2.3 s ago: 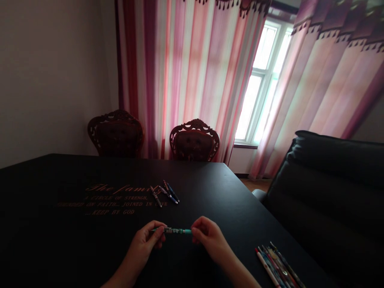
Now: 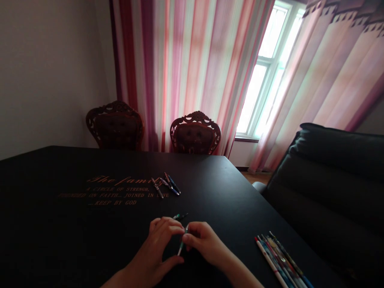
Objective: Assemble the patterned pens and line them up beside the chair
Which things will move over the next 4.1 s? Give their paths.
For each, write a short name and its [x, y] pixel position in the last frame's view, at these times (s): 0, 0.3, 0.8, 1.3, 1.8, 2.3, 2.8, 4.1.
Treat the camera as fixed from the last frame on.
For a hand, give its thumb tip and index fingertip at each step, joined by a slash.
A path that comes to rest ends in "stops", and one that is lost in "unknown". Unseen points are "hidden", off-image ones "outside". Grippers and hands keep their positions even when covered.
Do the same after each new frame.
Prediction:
teal pen grip section: [183, 241] [183, 242] [182, 251] [184, 238] [179, 233] [168, 233] [167, 243] [172, 229]
pen tip with white tube: hidden hidden hidden [188, 229] [185, 229] [197, 214] [190, 227] [185, 225]
left hand: [184, 260]/[186, 237] [184, 261]/[183, 235] [180, 259]/[181, 246] [174, 253]/[182, 249] [176, 237]/[179, 237] [170, 232]/[175, 224] [167, 245]/[170, 239] [174, 233]/[174, 227]
right hand: [181, 237]/[188, 247] [180, 239]/[185, 248] [181, 233]/[183, 246] [188, 219]/[187, 229] [184, 226]/[181, 228] [201, 215]/[199, 214] [199, 229]/[198, 222] [190, 225]/[189, 224]

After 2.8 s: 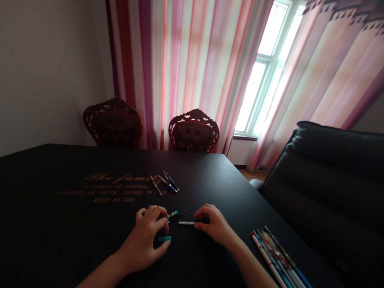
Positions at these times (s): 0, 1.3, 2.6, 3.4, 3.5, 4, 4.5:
teal pen grip section: [165, 238] [170, 225] [177, 225] [177, 226] [185, 217] [194, 210] [197, 208]
thin pen refill: [178, 216] [178, 216] [178, 216] [178, 216] [168, 223] [176, 217] [180, 212]
left hand: [166, 240]/[168, 235] [172, 229]/[172, 223] [170, 230]/[171, 231] [172, 232]/[172, 230] [167, 229]/[168, 224] [163, 226]/[166, 224] [164, 218]/[164, 221]
right hand: [197, 225]/[196, 219] [188, 221]/[187, 220] [186, 225]/[187, 224] [183, 226]/[185, 223] [190, 218]/[191, 216] [199, 208]/[199, 207] [203, 204]/[203, 204]

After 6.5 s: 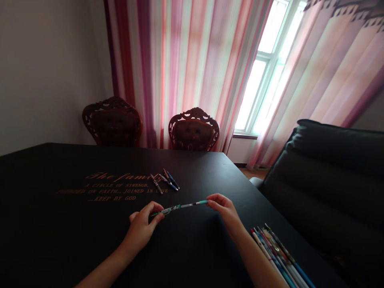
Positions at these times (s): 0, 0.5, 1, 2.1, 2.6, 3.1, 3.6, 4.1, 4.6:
teal patterned pen barrel: [168, 210] [174, 215] [174, 216] [175, 215] [174, 215] [175, 207] [174, 210] [171, 210] [275, 215]
teal pen grip section: [202, 202] [194, 209] [192, 213] [191, 212] [190, 213] [193, 206] [192, 209] [187, 214] [295, 233]
left hand: [163, 214]/[164, 212] [168, 219]/[168, 217] [170, 220]/[169, 219] [170, 219]/[169, 217] [168, 219]/[167, 217] [160, 204]/[168, 204] [160, 208]/[164, 207] [157, 202]/[163, 202] [164, 206]/[169, 206]
right hand: [208, 201]/[208, 200] [199, 210]/[199, 205] [197, 206]/[199, 217] [196, 209]/[197, 218] [195, 211]/[196, 219] [199, 205]/[198, 210] [196, 209]/[197, 214] [193, 215]/[193, 218] [303, 240]/[300, 242]

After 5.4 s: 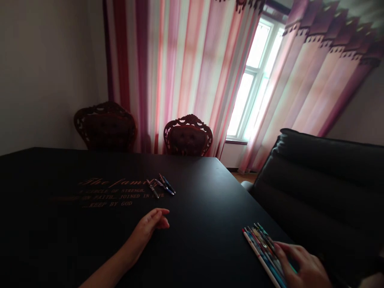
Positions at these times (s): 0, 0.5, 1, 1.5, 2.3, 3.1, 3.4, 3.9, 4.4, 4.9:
blue patterned pen barrel: [163, 187] [163, 187] [159, 189] [171, 216] [173, 217] [173, 218] [164, 210] [169, 221] [175, 220] [175, 220]
blue pen grip section: [169, 192] [169, 192] [167, 191] [184, 214] [186, 216] [185, 219] [199, 206] [192, 215] [198, 210] [183, 235]
thin pen refill: hidden hidden hidden hidden hidden hidden [189, 209] [180, 220] [179, 226] hidden
left hand: [164, 211]/[170, 212] [164, 212]/[169, 214] [163, 214]/[170, 213] [165, 212]/[167, 212] [166, 212]/[164, 223] [166, 212]/[164, 223] [155, 208]/[156, 215] [163, 224]/[164, 222] [163, 228]/[166, 228] [179, 249]/[183, 224]
right hand: [276, 251]/[274, 245] [174, 197]/[173, 192] [171, 193]/[170, 194] [191, 205]/[192, 218] [191, 211]/[192, 222] [189, 216]/[189, 217] [205, 202]/[204, 204] [191, 216]/[190, 214] [198, 207]/[197, 210] [184, 228]/[184, 230]

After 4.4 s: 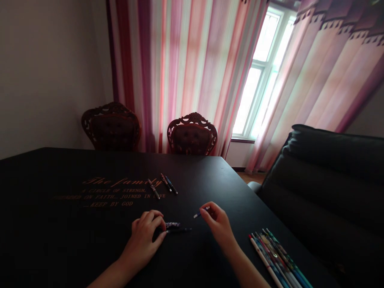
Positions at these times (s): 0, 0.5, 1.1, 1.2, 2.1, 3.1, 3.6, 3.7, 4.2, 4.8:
blue pen grip section: [200, 214] [183, 240] [179, 247] [179, 247] [180, 250] [181, 248] [179, 243] [179, 243] [179, 242] [174, 238]
pen tip with white tube: hidden hidden hidden hidden hidden hidden hidden hidden [209, 207] [196, 223]
left hand: [163, 232]/[166, 231] [178, 257]/[183, 229] [173, 258]/[182, 238] [173, 259]/[182, 237] [173, 258]/[176, 247] [179, 256]/[183, 240] [176, 250]/[183, 245] [175, 251]/[183, 244] [174, 243]/[180, 244] [170, 239]/[173, 236]
right hand: [199, 211]/[199, 213] [183, 234]/[184, 236] [177, 243]/[183, 248] [177, 243]/[183, 249] [181, 230]/[181, 246] [181, 226]/[185, 242] [183, 222]/[186, 241] [184, 221]/[187, 241] [214, 201]/[207, 204] [202, 224]/[202, 222]

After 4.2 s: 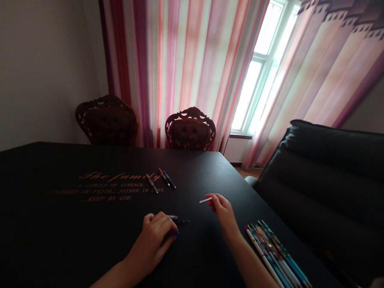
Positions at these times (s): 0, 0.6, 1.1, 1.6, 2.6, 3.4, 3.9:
blue pen grip section: [176, 234] [171, 230] [171, 217] [172, 219] [174, 218] [175, 221] [178, 223]
pen tip with white tube: [206, 200] [194, 216] [182, 218] [183, 217] [187, 213] [185, 217] [185, 220]
left hand: [172, 235]/[178, 236] [168, 231]/[171, 228] [170, 220]/[169, 221] [171, 222]/[171, 223] [170, 221]/[169, 221] [170, 224]/[168, 225] [172, 227]/[170, 227]
right hand: [211, 194]/[205, 197] [200, 217]/[200, 215] [187, 221]/[187, 222] [188, 217]/[189, 218] [192, 214]/[192, 210] [189, 217]/[190, 216] [186, 220]/[187, 220]

